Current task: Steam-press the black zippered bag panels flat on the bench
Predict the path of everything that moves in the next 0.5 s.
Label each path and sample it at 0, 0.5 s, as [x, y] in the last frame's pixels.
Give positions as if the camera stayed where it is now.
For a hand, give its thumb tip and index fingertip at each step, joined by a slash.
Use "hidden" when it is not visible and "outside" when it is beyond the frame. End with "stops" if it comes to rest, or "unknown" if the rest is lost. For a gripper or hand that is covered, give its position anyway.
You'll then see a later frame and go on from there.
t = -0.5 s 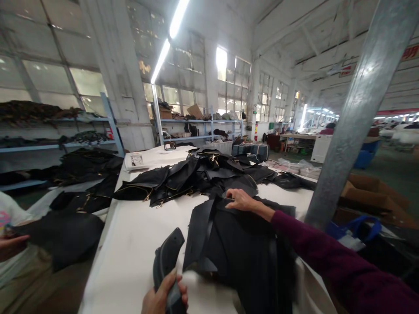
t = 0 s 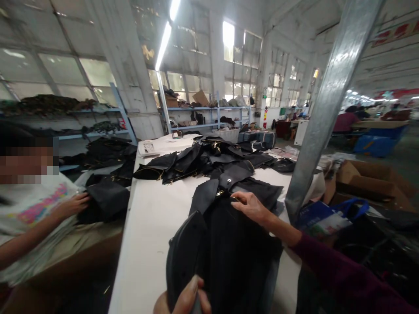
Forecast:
black handheld steamer: [184, 247] outside
black zippered bag panel: [238, 255] outside
right hand: [228, 202]/[230, 202] [227, 255]/[215, 256]

